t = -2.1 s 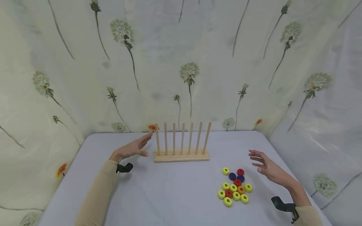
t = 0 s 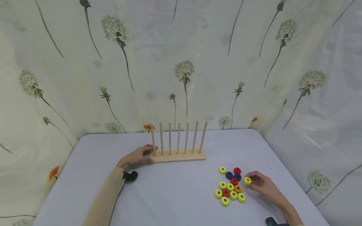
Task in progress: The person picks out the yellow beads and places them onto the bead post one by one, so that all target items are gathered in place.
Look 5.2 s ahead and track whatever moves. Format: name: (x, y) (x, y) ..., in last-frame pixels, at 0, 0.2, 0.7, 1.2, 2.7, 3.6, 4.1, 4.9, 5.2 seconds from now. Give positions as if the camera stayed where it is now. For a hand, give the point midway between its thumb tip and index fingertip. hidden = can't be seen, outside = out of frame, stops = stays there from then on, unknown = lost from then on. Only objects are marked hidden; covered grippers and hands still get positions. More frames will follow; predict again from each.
yellow bead: (247, 181) (247, 176) (233, 161) (223, 130) (207, 122) (200, 152) stops
right hand: (249, 178) (248, 173) (236, 158) (228, 130) (212, 121) (212, 123) (218, 127) (246, 168) (249, 181)

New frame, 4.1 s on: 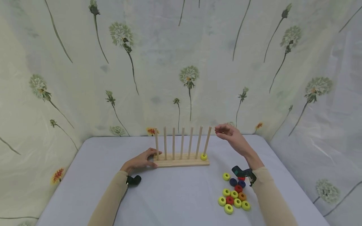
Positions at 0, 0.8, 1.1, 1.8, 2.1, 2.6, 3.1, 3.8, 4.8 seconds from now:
yellow bead: (246, 205) (246, 205) (246, 205) (246, 205) (246, 205) (246, 202) (239, 184) (222, 143) (212, 123)
right hand: (222, 132) (251, 174) (254, 187) (251, 200) (250, 201) (250, 198) (243, 180) (228, 142) (218, 123)

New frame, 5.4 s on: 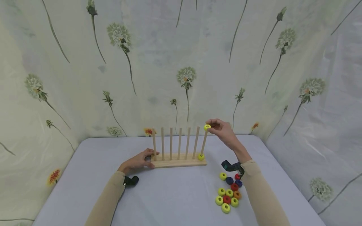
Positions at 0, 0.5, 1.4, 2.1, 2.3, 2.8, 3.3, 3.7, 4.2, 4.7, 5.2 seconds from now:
yellow bead: (207, 127) (202, 155) stops
yellow bead: (235, 202) (235, 202) (235, 202) (235, 202) (235, 202) (235, 202) (235, 200) (234, 184) (223, 152) (214, 127) (209, 124)
right hand: (213, 126) (213, 127) (233, 157) (245, 194) (244, 198) (239, 198) (239, 196) (237, 180) (227, 151) (219, 126) (214, 123)

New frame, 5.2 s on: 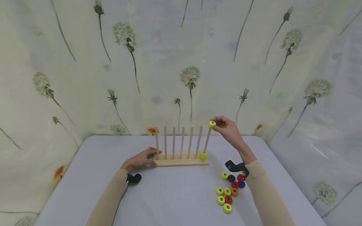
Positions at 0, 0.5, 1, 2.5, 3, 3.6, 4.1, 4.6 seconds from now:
yellow bead: (212, 124) (211, 125) (206, 151) stops
yellow bead: (225, 176) (225, 176) (225, 176) (225, 176) (225, 176) (225, 176) (224, 176) (224, 168)
right hand: (217, 123) (216, 125) (215, 130) (235, 178) (235, 169) (228, 170) (228, 173) (228, 164)

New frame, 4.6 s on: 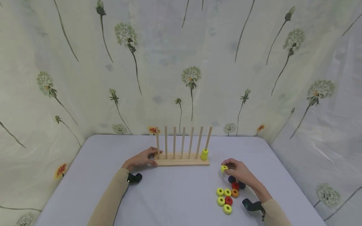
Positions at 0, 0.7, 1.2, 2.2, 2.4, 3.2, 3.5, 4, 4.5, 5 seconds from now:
yellow bead: (224, 169) (222, 133) (215, 123) (206, 149) stops
yellow bead: (220, 192) (220, 192) (220, 192) (220, 192) (220, 192) (220, 192) (220, 192) (219, 192) (219, 191) (220, 179)
right hand: (228, 165) (226, 133) (220, 123) (216, 125) (218, 126) (226, 165) (225, 180) (223, 187) (222, 187) (223, 176)

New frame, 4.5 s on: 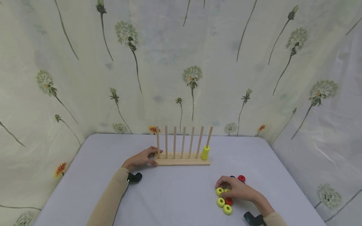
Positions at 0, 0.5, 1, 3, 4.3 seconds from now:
yellow bead: (219, 191) (221, 179) (223, 143) (207, 145) (207, 145)
right hand: (223, 187) (224, 176) (226, 142) (218, 126) (231, 183)

